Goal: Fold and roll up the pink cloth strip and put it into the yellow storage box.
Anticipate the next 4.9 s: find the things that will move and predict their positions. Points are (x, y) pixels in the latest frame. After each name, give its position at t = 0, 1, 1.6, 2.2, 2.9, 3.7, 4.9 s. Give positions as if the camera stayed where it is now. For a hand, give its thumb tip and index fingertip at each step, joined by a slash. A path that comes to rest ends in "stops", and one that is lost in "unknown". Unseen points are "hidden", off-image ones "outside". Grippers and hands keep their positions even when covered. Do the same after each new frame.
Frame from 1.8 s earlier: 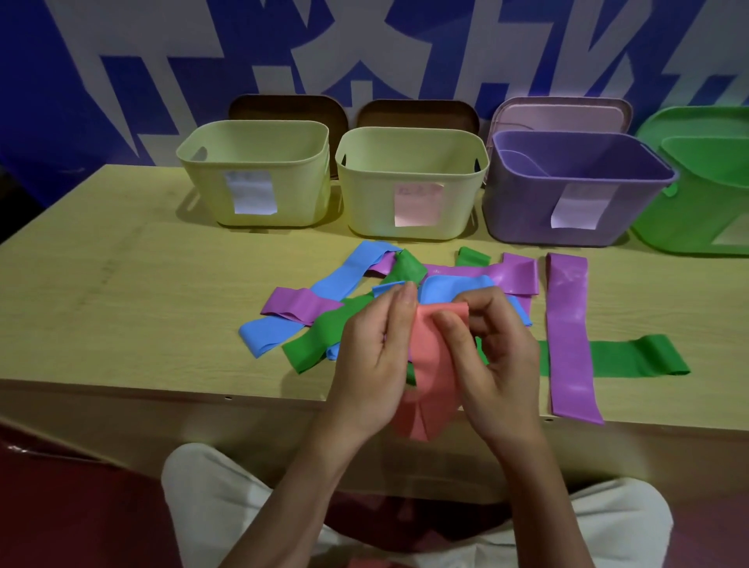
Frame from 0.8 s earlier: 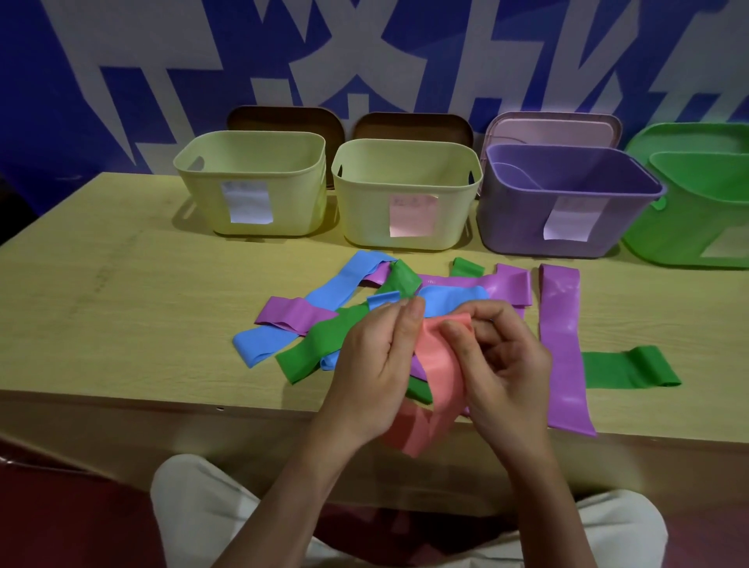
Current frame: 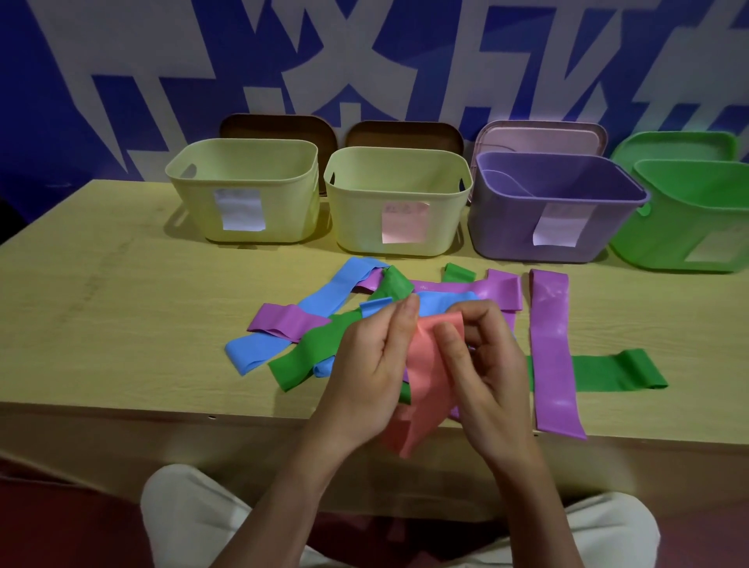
pink cloth strip: (428, 372) (435, 374) (438, 374) (461, 385) (466, 380) (463, 376) (451, 367)
left hand: (416, 299)/(405, 345) (411, 304)/(410, 336) (410, 311)/(401, 354) (438, 319)/(429, 347) (441, 312)/(430, 353) (444, 323)/(439, 365) (418, 307)/(422, 350)
right hand: (436, 322)/(439, 327) (432, 329)/(432, 311) (439, 340)/(439, 319) (451, 336)/(452, 330) (463, 335)/(453, 318) (465, 341)/(465, 310) (450, 333)/(448, 317)

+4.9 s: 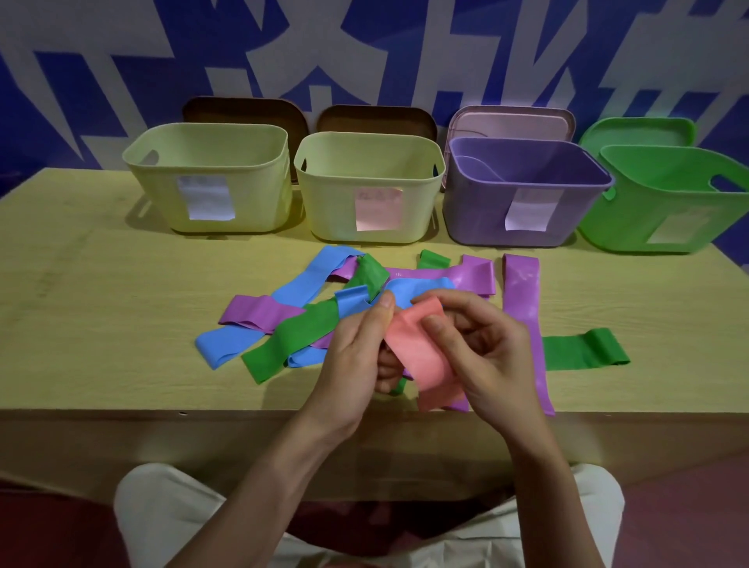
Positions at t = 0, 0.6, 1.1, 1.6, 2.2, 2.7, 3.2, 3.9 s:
left hand: (389, 292)/(394, 335) (388, 293)/(404, 337) (405, 298)/(406, 346) (383, 285)/(390, 342) (394, 291)/(393, 341) (386, 283)/(389, 336) (387, 291)/(389, 343) (398, 285)/(404, 337)
right hand: (420, 317)/(417, 301) (420, 312)/(415, 290) (428, 314)/(433, 319) (422, 308)/(417, 285) (428, 314)/(421, 314) (414, 317)/(418, 313) (411, 322)/(417, 303) (418, 309)/(426, 305)

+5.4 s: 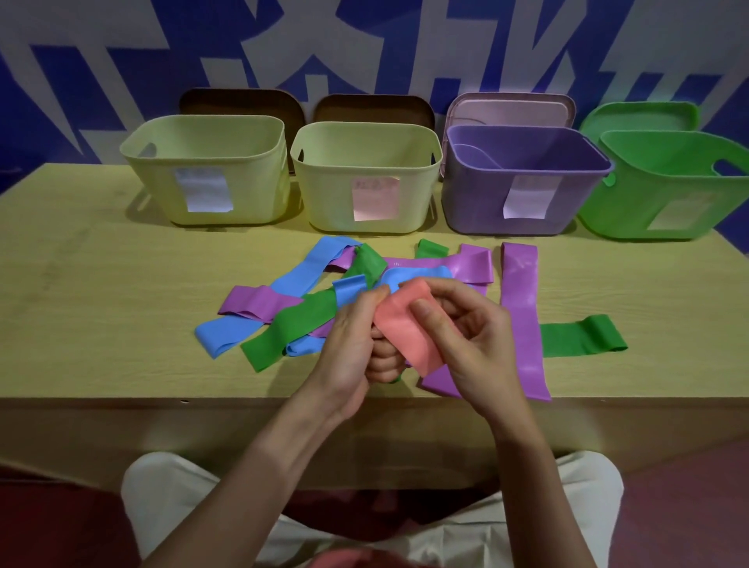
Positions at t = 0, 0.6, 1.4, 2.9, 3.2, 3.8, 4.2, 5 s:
pink cloth strip: (407, 324) (404, 315) (411, 320) (399, 317) (387, 326) (367, 331) (352, 272) (375, 130)
left hand: (386, 284)/(377, 333) (381, 276)/(383, 329) (394, 287)/(395, 332) (387, 304)/(374, 338) (375, 298)/(377, 347) (356, 334)/(379, 338) (343, 276)/(360, 272) (376, 140)/(369, 133)
right hand: (414, 303)/(407, 283) (408, 310)/(410, 282) (405, 303)/(403, 286) (407, 319)/(406, 281) (400, 319)/(395, 311) (380, 326)/(373, 314) (383, 239)/(377, 226) (421, 173)/(420, 161)

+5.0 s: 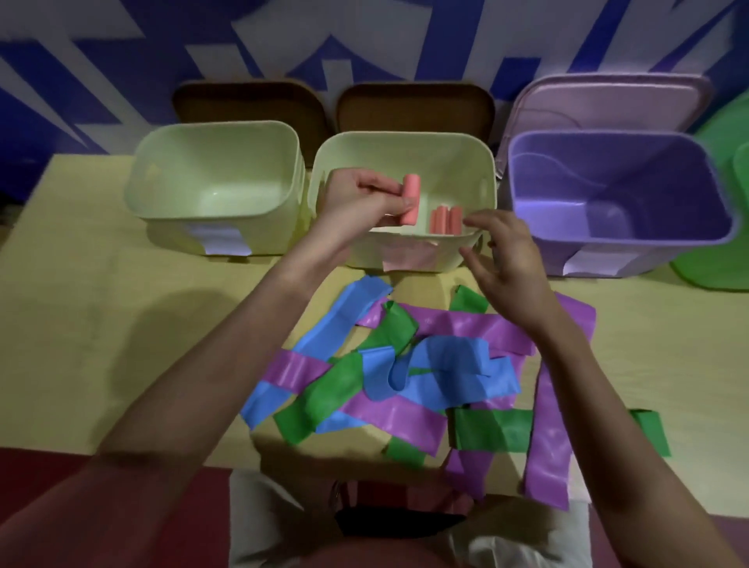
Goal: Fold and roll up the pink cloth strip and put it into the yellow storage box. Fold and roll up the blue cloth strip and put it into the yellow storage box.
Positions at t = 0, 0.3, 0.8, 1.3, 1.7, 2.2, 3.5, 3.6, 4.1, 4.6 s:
pink cloth strip: (410, 199) (426, 204) (426, 215) (424, 214) (426, 215) (426, 215) hidden hidden hidden hidden
blue cloth strip: (431, 357) (431, 357) (431, 357) (431, 357) (431, 357) (431, 357) (322, 371) (312, 371) (254, 365) (191, 391)
left hand: (410, 212)/(402, 196) (430, 209)/(419, 197) (431, 220)/(422, 210) (436, 203)/(413, 207) (425, 237)/(424, 230) (391, 345)/(380, 330) (190, 372)/(190, 386) (180, 383)/(181, 398) (147, 376)/(143, 365) (122, 321)/(125, 322)
right hand: (465, 247)/(466, 224) (466, 237)/(463, 227) (468, 216)/(463, 210) (473, 212)/(467, 201) (508, 263)/(525, 234) (441, 340)/(434, 310) (430, 365)/(433, 374) (409, 351)/(411, 345) (318, 352)/(323, 328) (239, 428)/(223, 443)

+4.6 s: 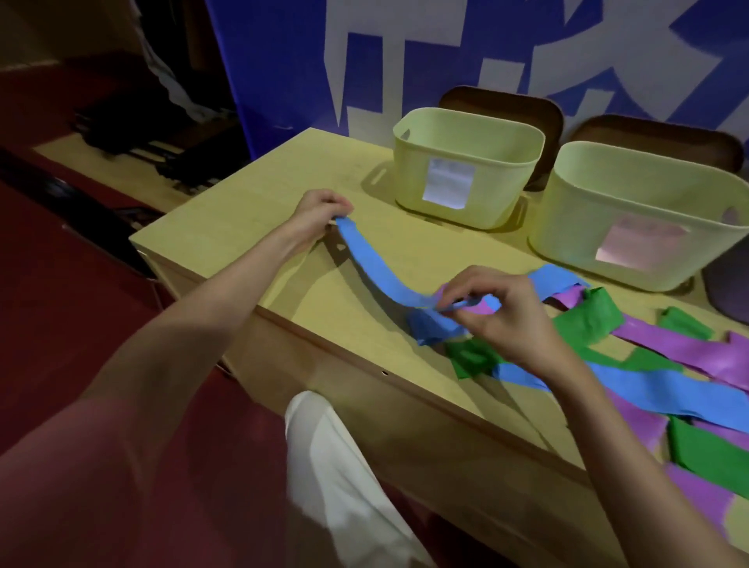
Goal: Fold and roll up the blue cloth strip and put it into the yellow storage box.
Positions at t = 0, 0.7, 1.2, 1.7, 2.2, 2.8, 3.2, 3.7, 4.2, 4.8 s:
blue cloth strip: (386, 281) (365, 282) (364, 285) (365, 287) (364, 287) (363, 282) (365, 280) (364, 278) (362, 279) (432, 357)
left hand: (343, 215)/(348, 214) (334, 233)/(331, 221) (372, 351)/(367, 349) (368, 350)/(366, 352) (361, 363)/(367, 349) (359, 378)/(360, 331) (359, 370)/(360, 319) (354, 332)/(359, 319) (361, 319)/(362, 318) (428, 338)/(431, 339)
right hand: (445, 312)/(439, 308) (384, 351)/(376, 336) (390, 349)/(386, 345) (392, 351)/(392, 351) (403, 367)/(390, 344) (386, 361)/(387, 326) (393, 346)/(385, 331) (391, 338)/(381, 306) (386, 336)/(382, 321) (462, 338)/(454, 336)

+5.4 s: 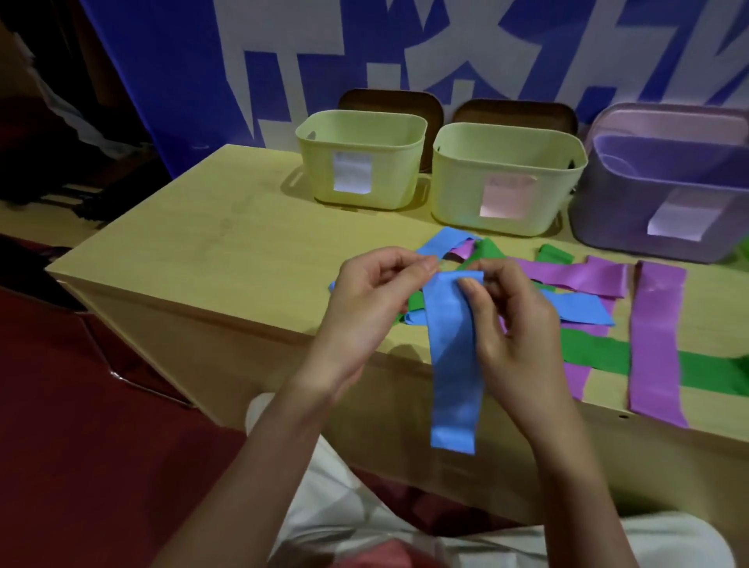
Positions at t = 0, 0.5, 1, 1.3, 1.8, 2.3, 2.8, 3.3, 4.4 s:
blue cloth strip: (454, 357) (494, 338) (519, 354) (514, 339) (524, 357) (516, 348) (521, 353) (511, 350) (515, 345)
left hand: (433, 265)/(438, 274) (475, 257)/(488, 278) (500, 262)/(491, 302) (500, 269)/(497, 300) (509, 267)/(495, 311) (488, 268)/(494, 303) (505, 275)/(500, 317) (481, 275)/(494, 317) (495, 271)/(484, 316)
right hand: (463, 279)/(461, 280) (510, 279)/(518, 266) (535, 287)/(539, 299) (526, 291)/(539, 294) (535, 291)/(547, 309) (519, 298)/(539, 290) (524, 306)/(535, 317) (514, 303)/(520, 292) (523, 302)/(532, 311)

